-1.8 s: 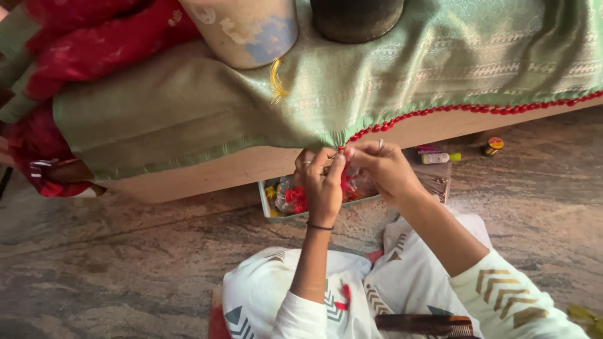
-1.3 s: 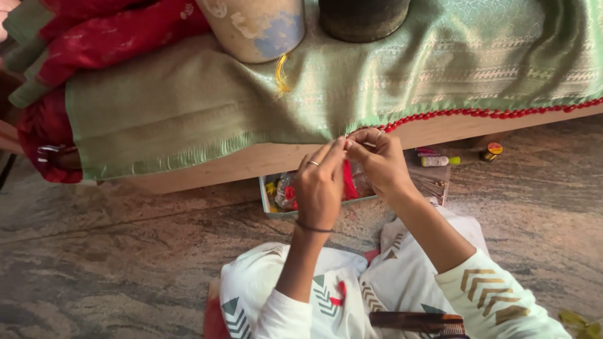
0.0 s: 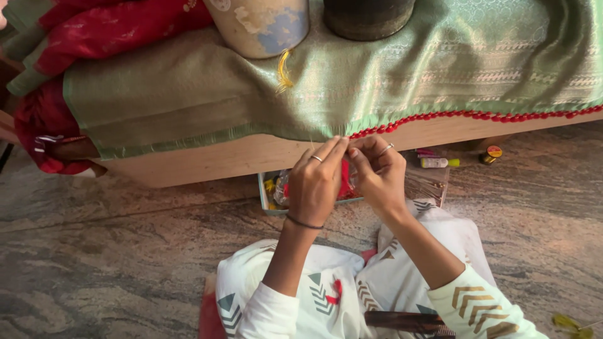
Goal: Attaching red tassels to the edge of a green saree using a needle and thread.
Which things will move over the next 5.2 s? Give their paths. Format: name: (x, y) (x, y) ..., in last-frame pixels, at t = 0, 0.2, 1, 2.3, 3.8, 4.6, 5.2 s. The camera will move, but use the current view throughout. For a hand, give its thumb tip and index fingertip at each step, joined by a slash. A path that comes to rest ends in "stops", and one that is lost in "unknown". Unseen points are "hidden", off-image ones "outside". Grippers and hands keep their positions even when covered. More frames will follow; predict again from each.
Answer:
red thread bundle: (345, 176) (346, 176) (349, 174) (348, 176) (351, 180) (346, 168) (336, 158)
left hand: (338, 157)/(345, 138) (336, 151)/(337, 146) (341, 149)/(338, 148) (346, 150)/(344, 146) (333, 138)/(350, 144) (337, 143)/(338, 130) (352, 142)/(325, 150)
right hand: (352, 150)/(350, 150) (354, 151)/(351, 149) (351, 150)/(349, 143) (357, 152)/(354, 139) (368, 137)/(369, 133) (380, 203)/(383, 201) outside

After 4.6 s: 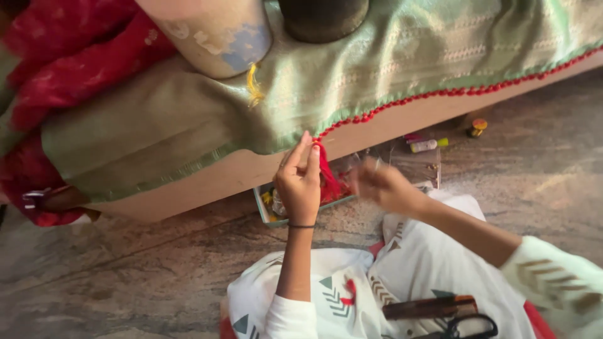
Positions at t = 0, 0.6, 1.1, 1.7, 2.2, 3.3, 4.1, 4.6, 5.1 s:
red thread bundle: (326, 169) (325, 161) (332, 169) (327, 181) (323, 181) (328, 185) (329, 193) stops
black-handled scissors: (452, 331) outside (442, 337) (403, 212) (397, 202) (427, 168) (407, 150) (404, 150) (407, 160)
left hand: (312, 148)/(311, 136) (327, 145)/(303, 156) (302, 150)/(302, 155) (294, 157)/(295, 160) (296, 158)/(295, 162) (308, 148)/(315, 149) (313, 162)/(323, 161) stops
right hand: (367, 197)/(370, 195) outside outside/(476, 337) (416, 232)/(428, 242) (403, 226)/(420, 234) (436, 192)/(456, 183) (424, 172)/(436, 152) (420, 176)/(432, 155) (423, 184)/(434, 167)

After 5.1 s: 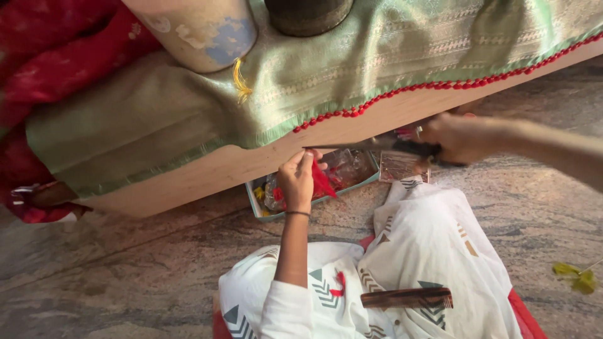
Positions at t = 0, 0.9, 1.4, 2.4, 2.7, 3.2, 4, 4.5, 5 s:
red thread bundle: (320, 178) (337, 194) (397, 221) (397, 221) (397, 221) (399, 228) (382, 229) (304, 182) (313, 179)
black-handled scissors: (388, 144) (434, 311) stops
sewing needle: hidden hidden (438, 237) (444, 246) (444, 246) hidden hidden (300, 161) (298, 160)
left hand: (307, 152)/(317, 153) (306, 169)/(315, 165) (273, 172)/(268, 171) (304, 134)/(315, 140) (315, 137)/(315, 135) (315, 138)/(319, 133) (286, 147)/(285, 140) (290, 148)/(285, 142) (287, 149)/(281, 143)
right hand: (414, 174)/(425, 158) (361, 224)/(365, 226) (443, 255)/(445, 226) (504, 57)/(497, 58) (472, 97)/(467, 97) (433, 244)/(427, 244) (376, 219)/(373, 219) (309, 165)/(307, 162) (307, 159)/(306, 157)

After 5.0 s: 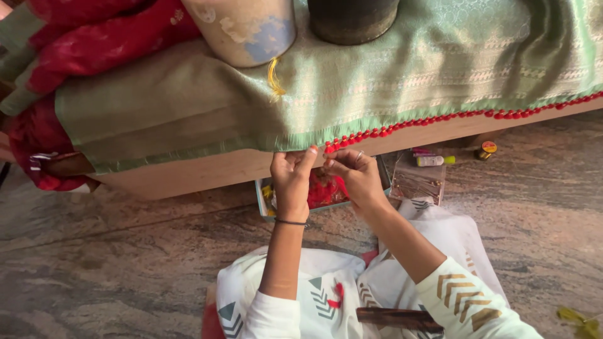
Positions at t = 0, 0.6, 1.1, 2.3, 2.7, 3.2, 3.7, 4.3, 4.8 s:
red thread bundle: (339, 186) (335, 187) (327, 193) (331, 188) (318, 168) (350, 75) (354, 93) (323, 182) (329, 164)
sewing needle: (322, 164) (324, 161) hidden (322, 131) (332, 104) hidden hidden hidden hidden
left hand: (311, 150)/(305, 144) (315, 149)/(311, 142) (317, 148)/(314, 142) (326, 147)/(333, 141) (318, 146)/(331, 140) (320, 144)/(338, 139) (320, 147)/(310, 123) (317, 151)/(307, 154) (322, 164)/(312, 152)
right hand: (328, 162)/(327, 160) (331, 163)/(332, 160) (327, 156)/(325, 158) (330, 128)/(330, 124) (343, 86)/(344, 85) unknown

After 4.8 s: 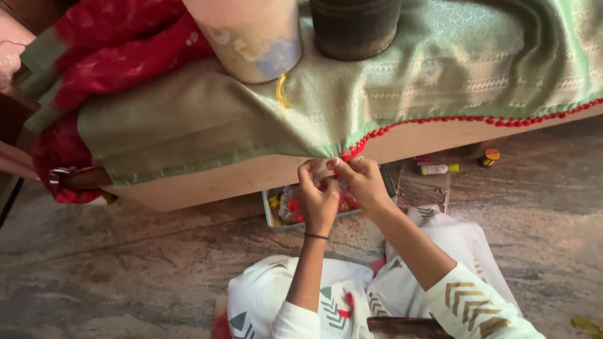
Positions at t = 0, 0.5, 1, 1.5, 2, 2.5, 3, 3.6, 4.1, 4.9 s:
red thread bundle: (339, 171) (348, 178) (332, 181) (330, 178) (349, 177) (340, 189) (342, 190) (337, 185) stops
brown comb: (411, 327) (411, 327) (414, 252) (418, 190) (410, 173) (412, 214) (398, 303) stops
left hand: (331, 173)/(321, 162) (333, 159)/(338, 162) (329, 157)/(337, 158) (323, 155)/(328, 157) (338, 157)/(340, 165) (335, 159)/(345, 165) (340, 173)/(349, 170) (337, 168)/(344, 168) (333, 163)/(335, 165) (333, 166)/(334, 167)
right hand: (336, 162)/(332, 169) (354, 190)/(348, 176) (414, 265)/(401, 256) (379, 188)/(363, 173) (371, 161)/(367, 167) (388, 208)/(386, 209) (358, 183)/(352, 177) (341, 175)/(330, 176) (361, 136)/(365, 131) (294, 94)/(290, 91)

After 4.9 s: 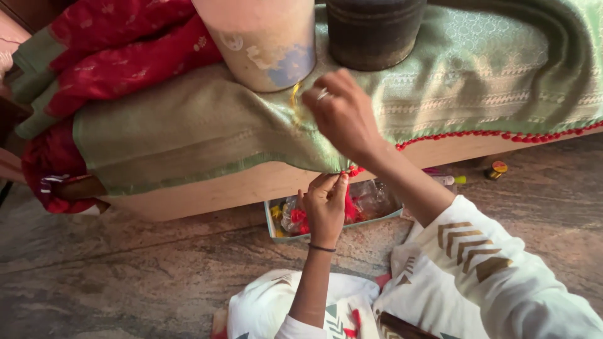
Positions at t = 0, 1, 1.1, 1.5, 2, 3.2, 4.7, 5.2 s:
green silk saree: (339, 120) (345, 117) (343, 116) (343, 115) (344, 116) (329, 115) (325, 112) (333, 111)
gold thread bundle: (296, 102) (326, 83) (311, 96) stops
single gold thread strand: hidden (352, 86) (354, 96) (359, 120) (329, 119) hidden outside hidden
left hand: (346, 178)/(346, 179) (347, 177)/(346, 178) (347, 176)/(346, 177) (347, 176)/(346, 178) (344, 175)/(344, 176) (341, 174)/(340, 171) (338, 171)/(336, 167) (344, 172)/(342, 170)
right hand: (310, 103)/(306, 99) (368, 95)/(368, 92) (387, 107)/(387, 107) (365, 117)/(363, 112) (335, 126)/(329, 115) outside outside outside

